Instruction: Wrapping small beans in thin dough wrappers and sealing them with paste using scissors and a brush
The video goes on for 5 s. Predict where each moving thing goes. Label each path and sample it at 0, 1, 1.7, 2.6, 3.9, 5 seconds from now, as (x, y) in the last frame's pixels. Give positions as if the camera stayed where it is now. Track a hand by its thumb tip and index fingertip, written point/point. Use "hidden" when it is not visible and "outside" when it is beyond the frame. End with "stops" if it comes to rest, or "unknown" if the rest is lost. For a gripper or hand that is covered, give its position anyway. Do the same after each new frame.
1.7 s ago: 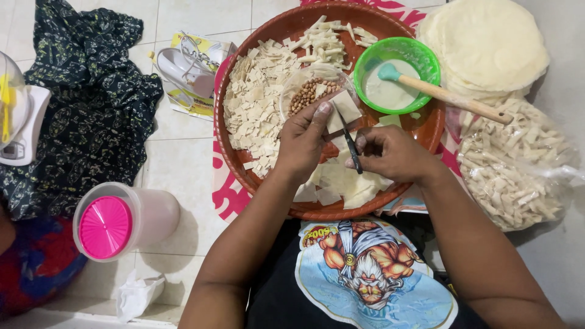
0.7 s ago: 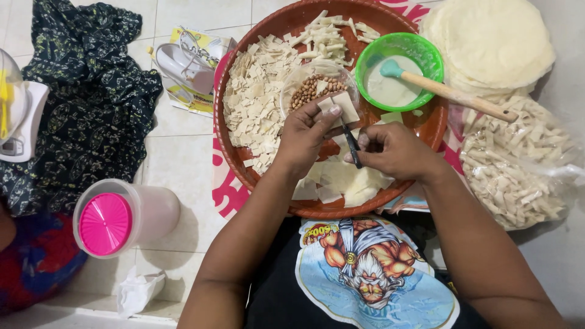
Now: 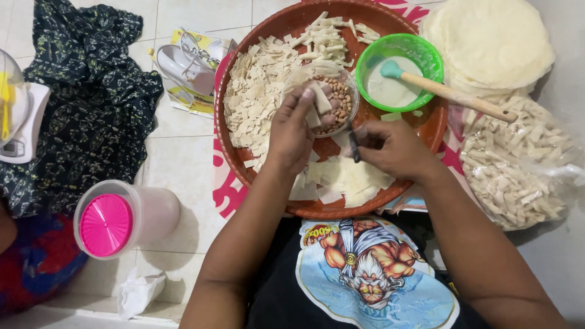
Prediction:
black and orange scissors: (353, 143) (379, 104) (380, 107) (351, 137) stops
folded dough wrapper strip: (317, 103) (346, 124) (349, 123) (334, 84) (336, 95) (334, 98)
left hand: (305, 91)/(313, 85) (346, 123)/(349, 115) (349, 130)/(349, 122) (319, 92)/(321, 80) (319, 99)/(327, 91) (320, 106)/(323, 95)
right hand: (349, 153)/(356, 151) (360, 128)/(366, 120) (363, 127)/(371, 124) (350, 160)/(360, 151) (353, 159)/(365, 153) (351, 159)/(365, 155)

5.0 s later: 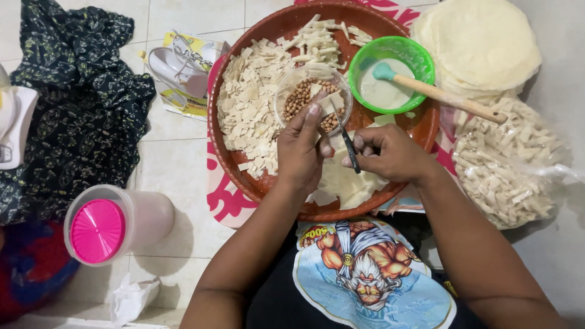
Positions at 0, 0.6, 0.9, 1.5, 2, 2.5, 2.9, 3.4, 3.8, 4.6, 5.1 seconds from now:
black and orange scissors: (347, 142) (306, 102) (290, 76) (299, 76) (338, 96) (330, 113) (334, 113) (335, 113) (335, 111) (334, 110) (328, 126)
folded dough wrapper strip: (330, 103) (285, 70) (273, 43) (258, 38) (306, 57) (322, 64) (328, 67) (327, 66) (326, 67) (319, 66) (287, 54)
left hand: (317, 111)/(320, 100) (271, 72)/(277, 63) (257, 49)/(267, 37) (255, 45)/(258, 37) (298, 63)/(297, 56) (310, 68)/(310, 63) (321, 72)/(317, 68) (311, 68)/(319, 58) (313, 72)/(322, 67) (305, 65)/(318, 75) (275, 34)/(288, 33)
right hand: (348, 164)/(361, 159) (312, 124)/(323, 128) (295, 98)/(315, 110) (299, 93)/(318, 106) (336, 123)/(348, 120) (329, 136)/(339, 132) (327, 136)/(339, 134) (329, 134)/(343, 133) (332, 134)/(347, 135) (331, 135)/(347, 134) (338, 149)/(347, 143)

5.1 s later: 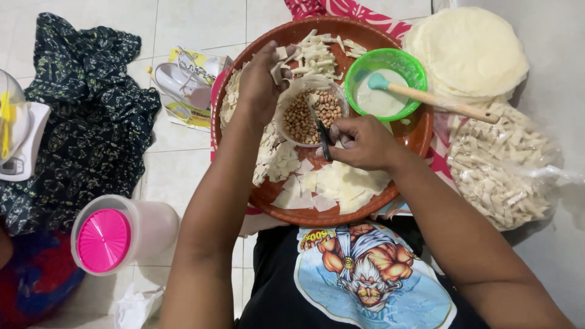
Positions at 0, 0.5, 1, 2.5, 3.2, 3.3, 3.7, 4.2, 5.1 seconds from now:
black and orange scissors: (322, 133) (322, 133) (362, 97) (324, 135) (324, 130) (325, 129) (325, 128) (327, 129) (322, 137)
folded dough wrapper strip: (281, 66) hidden hidden (297, 90) (308, 94) (310, 93) (310, 91) (311, 96) (301, 89)
left hand: (269, 47)/(282, 45) (282, 73)/(273, 45) (327, 101)/(324, 61) (290, 96)/(288, 85) (304, 101)/(299, 83) (301, 97)/(300, 81) (294, 89)/(306, 74) (297, 92)/(310, 79) (278, 86)/(301, 75)
right hand: (332, 155)/(340, 149) (334, 156)/(340, 149) (339, 117)/(356, 82) (325, 157)/(336, 151) (328, 154)/(339, 147) (327, 151)/(338, 146) (326, 151)/(338, 148) (326, 152)/(339, 149) (322, 160)/(336, 155)

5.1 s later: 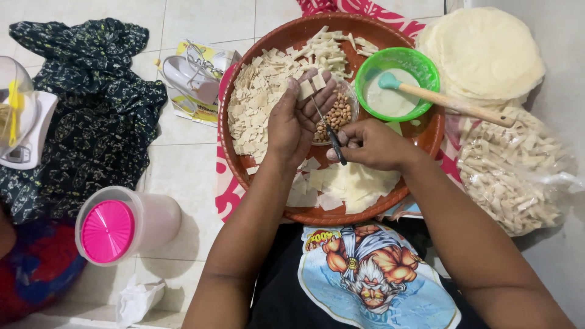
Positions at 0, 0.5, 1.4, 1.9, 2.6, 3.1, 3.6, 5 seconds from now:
black and orange scissors: (331, 135) (331, 133) (332, 133) (331, 162) (345, 158) (380, 150) (391, 148) (382, 167)
folded dough wrapper strip: (312, 86) (324, 88) (325, 93) (289, 35) hidden hidden hidden hidden
left hand: (289, 82)/(312, 71) (301, 85)/(323, 73) (302, 88)/(325, 78) (286, 18)/(295, 15) (370, 187)/(359, 144) (346, 172)/(346, 156) (314, 174)/(315, 157) (303, 170)/(303, 166)
right hand: (331, 158)/(345, 154) (331, 152)/(344, 152) (333, 152)/(348, 156) (344, 180)/(347, 171) (354, 183)/(356, 174) (397, 163)/(409, 157) (411, 164)/(415, 157) (561, 167)/(551, 154)

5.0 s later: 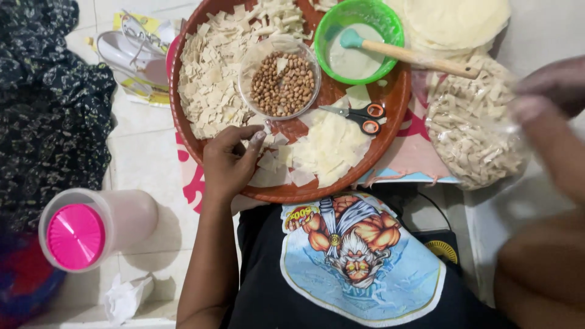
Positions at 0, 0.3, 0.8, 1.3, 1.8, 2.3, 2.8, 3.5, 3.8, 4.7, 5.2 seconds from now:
small thin dough wrapper square: hidden hidden hidden hidden hidden hidden hidden (306, 132) (296, 116) (263, 90) (266, 89)
left hand: (260, 137)/(261, 133) (260, 139)/(260, 132) (167, 118)/(155, 105) (174, 137)/(183, 103) (244, 135)/(245, 126) (302, 154)/(306, 142) (303, 154)/(305, 147) (303, 145)/(299, 131) (289, 129)/(288, 116) (249, 93)/(247, 88) (252, 95)/(246, 89)
right hand: (528, 99)/(519, 86) (557, 114)/(547, 106) (291, 83)/(281, 74) (298, 102)/(299, 101) (344, 109)/(339, 106) (362, 140)/(358, 131) (351, 139)/(343, 124) (320, 139)/(321, 125) (309, 116)/(305, 92) (292, 93)/(290, 82) (291, 101)/(293, 88)

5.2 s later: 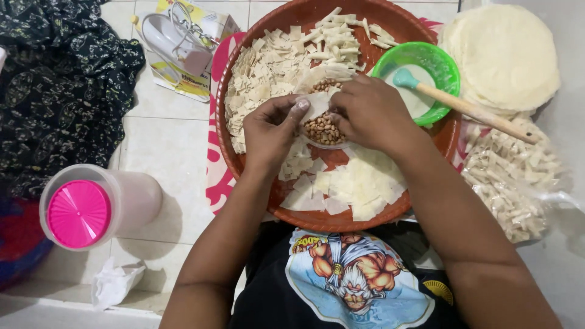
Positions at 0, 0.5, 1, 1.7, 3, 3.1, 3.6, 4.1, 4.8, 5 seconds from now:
small thin dough wrapper square: (317, 104) (328, 87) (327, 85) (330, 78) (331, 89) (332, 88) (331, 91) (332, 92) (336, 89) (338, 87)
left hand: (305, 108)/(300, 101) (321, 86)/(316, 81) (313, 89)/(315, 84) (313, 96)/(307, 72) (319, 99)/(297, 74) (318, 99)/(297, 75) (318, 98)/(296, 79) (319, 100)/(296, 80) (325, 101)/(301, 74) (325, 100)/(301, 72)
right hand: (336, 119)/(339, 108) (336, 99)/(339, 89) (333, 91)/(333, 85) (330, 93)/(334, 87) (340, 91)/(346, 84) (341, 89)/(346, 85) (346, 90)/(345, 89) (350, 86)/(346, 86) (340, 91)/(341, 85) (341, 93)/(344, 86)

